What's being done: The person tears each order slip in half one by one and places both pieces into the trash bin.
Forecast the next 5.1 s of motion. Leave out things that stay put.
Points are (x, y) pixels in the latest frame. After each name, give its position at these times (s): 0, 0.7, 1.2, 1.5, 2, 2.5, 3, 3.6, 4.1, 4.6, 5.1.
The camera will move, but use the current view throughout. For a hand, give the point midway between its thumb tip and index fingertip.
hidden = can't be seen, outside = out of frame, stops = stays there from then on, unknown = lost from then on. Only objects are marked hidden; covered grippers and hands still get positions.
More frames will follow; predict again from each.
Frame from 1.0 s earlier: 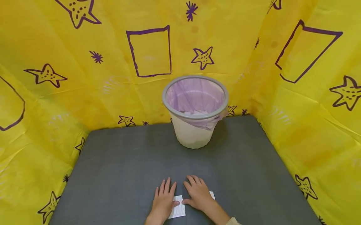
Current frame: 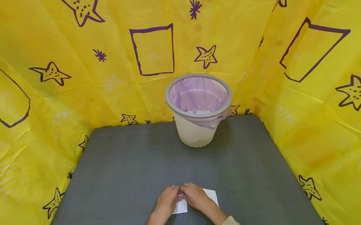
white lined order slip: (180, 205) (190, 125) (190, 114) (189, 115) (183, 117) (161, 114) (150, 115) (147, 83) (182, 83) (184, 110) hidden
white paper slip half: hidden hidden hidden hidden (195, 116) (218, 111) (246, 112) (251, 86) (217, 85) hidden hidden
left hand: (177, 200) (184, 117) (184, 101) (183, 102) (177, 105) (154, 103) (142, 106) (139, 72) (177, 70) (186, 70) (158, 94)
right hand: (181, 198) (186, 118) (187, 102) (188, 104) (191, 104) (215, 100) (245, 103) (248, 77) (214, 74) (205, 73) (233, 91)

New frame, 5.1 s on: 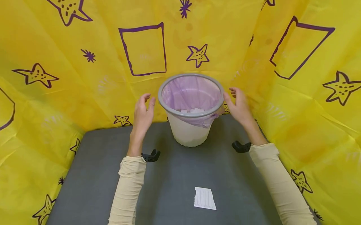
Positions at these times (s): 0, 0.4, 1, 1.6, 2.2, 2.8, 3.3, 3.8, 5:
white lined order slip: (204, 198) (204, 198) (204, 198) (204, 198) (206, 199) (198, 187) (190, 149) (186, 123) (154, 105)
left hand: (150, 95) (135, 118) (159, 152) (190, 176) (196, 192) (191, 179) (183, 139) (180, 111) (147, 95)
right hand: (225, 90) (238, 115) (218, 147) (196, 177) (199, 194) (193, 180) (185, 140) (182, 111) (200, 91)

